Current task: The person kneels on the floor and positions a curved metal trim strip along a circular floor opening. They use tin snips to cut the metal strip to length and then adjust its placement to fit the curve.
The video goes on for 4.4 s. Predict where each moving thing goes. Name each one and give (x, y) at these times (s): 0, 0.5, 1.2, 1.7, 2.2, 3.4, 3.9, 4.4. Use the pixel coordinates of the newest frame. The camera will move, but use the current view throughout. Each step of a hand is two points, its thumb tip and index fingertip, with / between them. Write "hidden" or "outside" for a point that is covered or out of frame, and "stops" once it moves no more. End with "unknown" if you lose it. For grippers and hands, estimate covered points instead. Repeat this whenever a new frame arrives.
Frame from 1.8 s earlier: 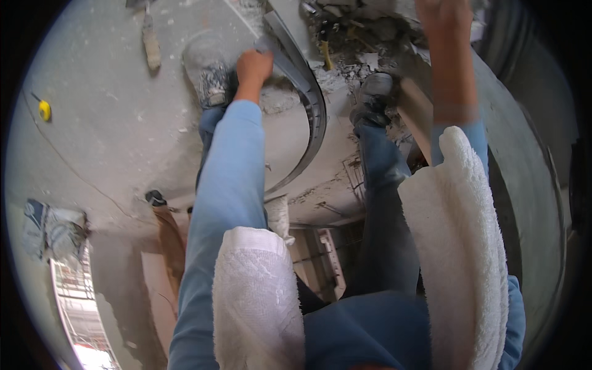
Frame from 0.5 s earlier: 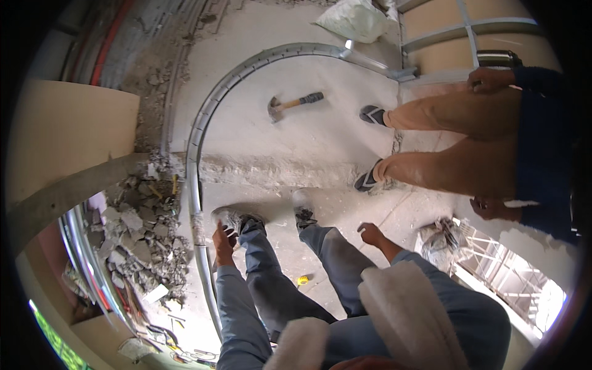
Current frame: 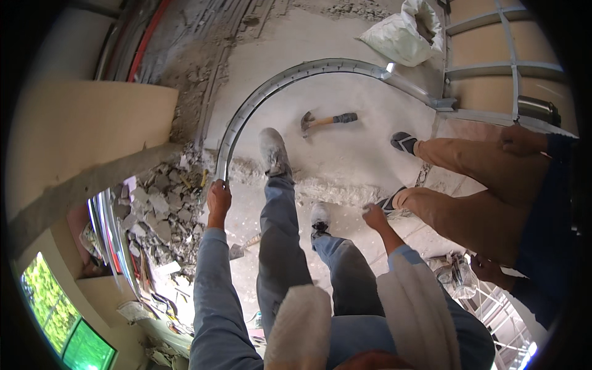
curved notched metal strip: (248, 111) (276, 91) (273, 95) (271, 97) (269, 98) (300, 83) (307, 77) (297, 79)
left hand: (227, 186)/(224, 185) (245, 126)/(242, 121) (249, 119)/(250, 115) (247, 119)/(250, 118) (246, 119)/(250, 117) (287, 104)/(282, 91) stops
right hand: (362, 214)/(364, 209) (341, 88)/(343, 83) (343, 76)/(337, 75) (342, 75)/(331, 76) (317, 81)/(311, 80) (319, 82)/(320, 75) (396, 65)/(399, 73) (394, 62)/(401, 67)

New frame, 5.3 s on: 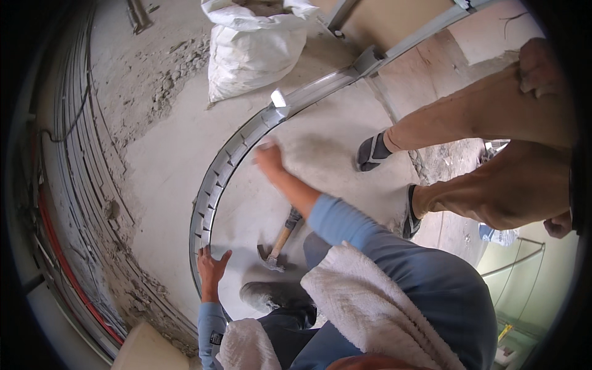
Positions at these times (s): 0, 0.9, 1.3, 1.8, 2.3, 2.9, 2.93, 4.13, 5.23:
curved notched metal strip: (215, 192) (217, 192) (217, 193) (218, 191) (217, 193) (215, 200) (215, 200) (215, 198) (210, 215)
right hand: (256, 148)/(263, 136) (339, 94)/(333, 92) (340, 94)/(335, 94) (339, 97)/(329, 91) (340, 95)/(329, 84) (332, 96)/(326, 86) (332, 95)/(327, 85) (321, 83)/(349, 73) (212, 172)/(221, 161)

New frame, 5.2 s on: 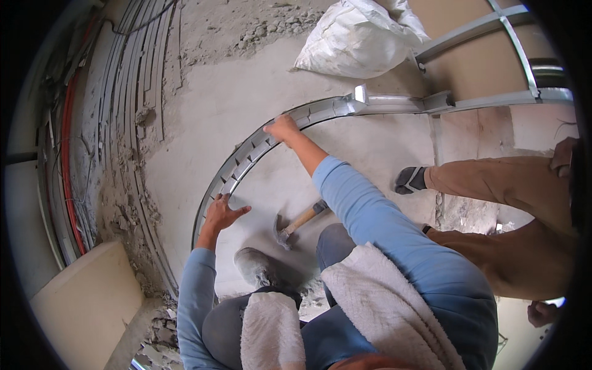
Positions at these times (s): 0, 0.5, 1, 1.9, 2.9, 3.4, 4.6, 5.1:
curved notched metal strip: (242, 167) (243, 167) (242, 172) (240, 176) (234, 185) (230, 192) (228, 194) (240, 174)
left hand: (251, 210)/(227, 196) (251, 211)/(228, 194) (252, 212)/(230, 194) (253, 212)/(231, 195) (254, 210)/(232, 195) (254, 212)/(233, 196) (239, 194)/(235, 196) (235, 195)/(231, 199)
right hand: (264, 129)/(276, 124) (271, 135)/(277, 127) (306, 131)/(298, 130) (288, 132)/(292, 128) (287, 128)/(286, 127) (273, 153)/(271, 153) (261, 167)/(253, 165) (294, 150)/(290, 140)

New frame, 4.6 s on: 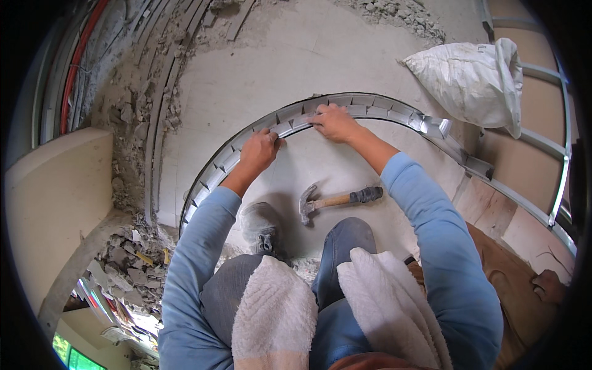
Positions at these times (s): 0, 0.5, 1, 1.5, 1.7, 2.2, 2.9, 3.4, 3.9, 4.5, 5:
curved notched metal strip: (268, 135) (294, 123) (296, 121) (292, 122) (287, 124) (282, 127) stops
right hand: (318, 127)/(309, 120) (359, 131)/(361, 120) (365, 124)/(370, 115) (353, 120)/(348, 115) (356, 117)/(352, 119) (359, 117)/(353, 116) (360, 117)/(354, 115) (357, 117)/(352, 114) (346, 117)/(342, 111) (324, 109)/(329, 104) (327, 112)/(328, 108)

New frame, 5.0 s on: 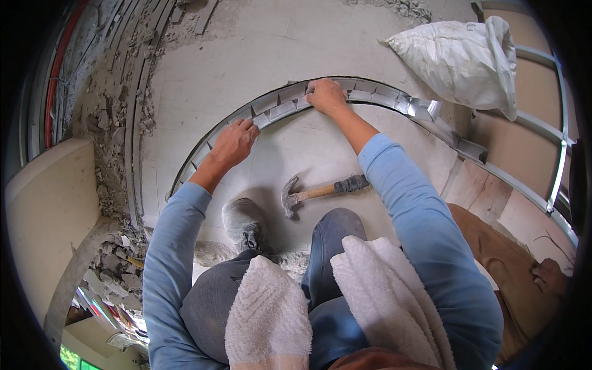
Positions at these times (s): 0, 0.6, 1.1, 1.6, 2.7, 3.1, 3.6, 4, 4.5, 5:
curved notched metal strip: (258, 121) (255, 121) (250, 121) (256, 121) (257, 120) (260, 119) (290, 106) (285, 108) (279, 110) (274, 114)
left hand: (256, 134)/(252, 133) (254, 128)/(249, 128) (252, 126)/(248, 126) (252, 134)/(251, 133) (254, 131)/(251, 131) (254, 126)/(249, 124) (316, 122)/(310, 106) (310, 115)/(306, 105) (311, 110)/(307, 106) (313, 107)/(307, 104)
right hand: (307, 99)/(308, 95) (311, 96)/(309, 92) (308, 97)/(310, 92) (325, 105)/(325, 99) (334, 102)/(339, 98) (340, 100)/(342, 92) (333, 118)/(329, 102) (348, 106)/(353, 89) (334, 86)/(338, 76) (338, 85)/(348, 63)

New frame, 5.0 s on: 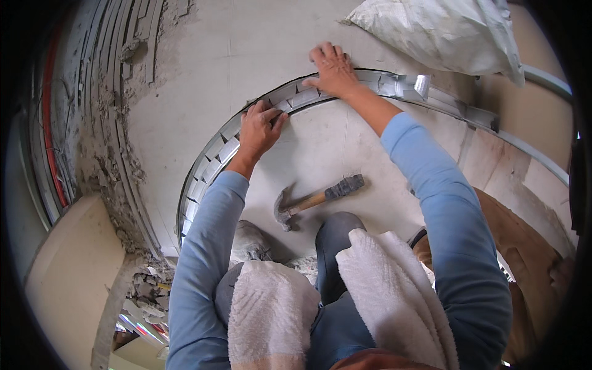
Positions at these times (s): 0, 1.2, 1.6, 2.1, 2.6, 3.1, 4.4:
curved notched metal strip: (248, 133) (270, 112) (269, 112) (261, 117) (249, 131) (242, 137) (216, 170)
left hand: (286, 116)/(280, 113) (282, 117)/(276, 112) (282, 118)/(276, 112) (289, 122)/(281, 116) (290, 117)/(284, 118) (291, 119)/(286, 117) (229, 171)/(227, 173)
right hand: (309, 83)/(313, 56) (322, 97)/(336, 79) (338, 96)/(353, 82) (339, 105)/(347, 95) (318, 110)/(322, 85) (294, 116)/(297, 95) (261, 143)/(255, 129)

